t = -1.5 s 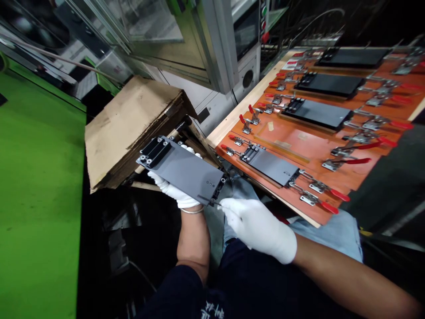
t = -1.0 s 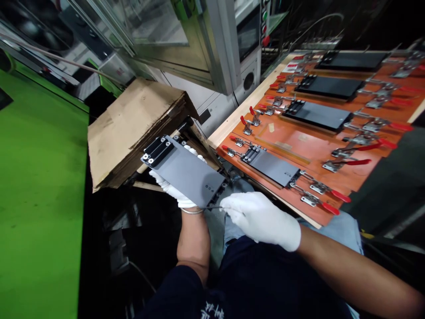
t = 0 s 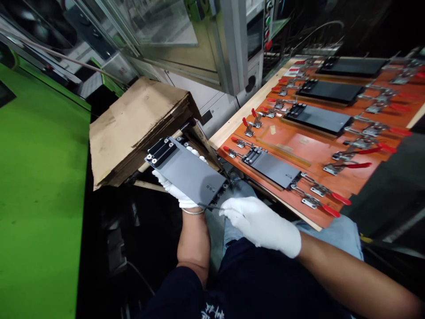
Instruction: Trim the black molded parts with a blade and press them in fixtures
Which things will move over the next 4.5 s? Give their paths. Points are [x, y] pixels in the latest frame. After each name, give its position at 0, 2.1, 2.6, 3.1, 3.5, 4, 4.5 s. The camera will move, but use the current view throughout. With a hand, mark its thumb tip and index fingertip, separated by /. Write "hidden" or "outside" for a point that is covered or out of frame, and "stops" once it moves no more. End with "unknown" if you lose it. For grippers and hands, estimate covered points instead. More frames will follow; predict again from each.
black molded part: hidden hidden hidden [208, 172] [210, 173] [212, 171] [182, 169]
thin metal needle file: [214, 208] [221, 195] [217, 184] [215, 193] [214, 187] [213, 194] [235, 192]
right hand: [227, 210]/[225, 220] [247, 191]/[226, 192] [244, 189]/[222, 186] [239, 193]/[221, 192] [237, 190]/[217, 188] [239, 194]/[219, 194] [263, 203]/[244, 197]

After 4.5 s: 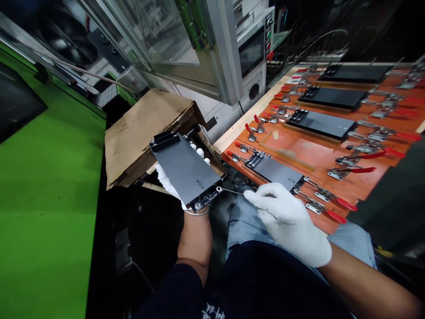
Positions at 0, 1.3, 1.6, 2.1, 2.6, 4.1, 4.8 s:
black molded part: [186, 170] [173, 176] [174, 176] [172, 178] [166, 179] [139, 192] [198, 187]
thin metal needle file: [234, 192] [226, 189] [224, 197] [217, 207] [211, 207] hidden hidden
flat metal trimming blade: hidden hidden hidden hidden hidden [215, 142] [221, 195]
left hand: [157, 166]/[185, 146] [144, 178]/[169, 152] [144, 179]/[170, 153] [145, 183]/[166, 155] [141, 186]/[159, 157] [120, 197]/[133, 176] [178, 177]/[197, 165]
right hand: [261, 204]/[243, 197] [247, 202]/[233, 197] [239, 205]/[234, 214] [235, 217]/[225, 218] [231, 215]/[220, 216] [213, 144]/[214, 144] [234, 202]/[226, 201]

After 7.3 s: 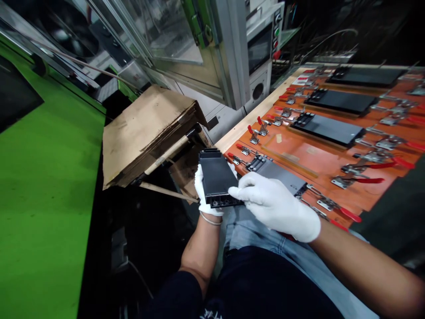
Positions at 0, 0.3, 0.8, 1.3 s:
black molded part: [218, 178] [218, 178] [226, 189] [226, 192]
flat metal trimming blade: [230, 192] [228, 192] [236, 168] [229, 165]
left hand: [201, 165]/[217, 162] [202, 165]/[220, 163] [211, 175]/[229, 171] [221, 184]/[231, 192]
right hand: [249, 198]/[229, 198] [244, 198]/[228, 198] [247, 177]/[241, 180] [230, 176]/[227, 180]

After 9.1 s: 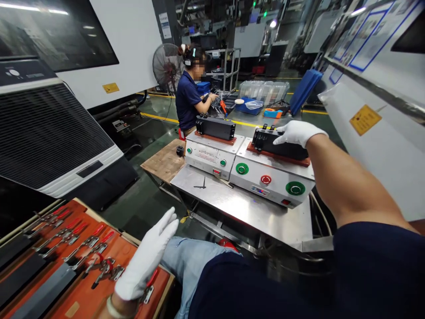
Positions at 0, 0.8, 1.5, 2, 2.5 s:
flat metal trimming blade: [291, 151] [301, 190] hidden hidden hidden
left hand: [178, 217]/[174, 206] [240, 169]/[241, 167] [213, 230]/[214, 229] [170, 262]/[170, 259] [157, 267]/[160, 263]
right hand: [276, 126]/[282, 132] [297, 187]/[296, 188] [216, 196]/[212, 195] [203, 202]/[205, 199] [253, 121]/[254, 123]

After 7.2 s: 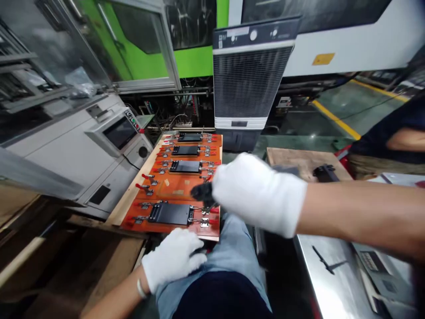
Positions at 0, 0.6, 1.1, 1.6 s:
black molded part: hidden hidden [170, 179] [178, 184]

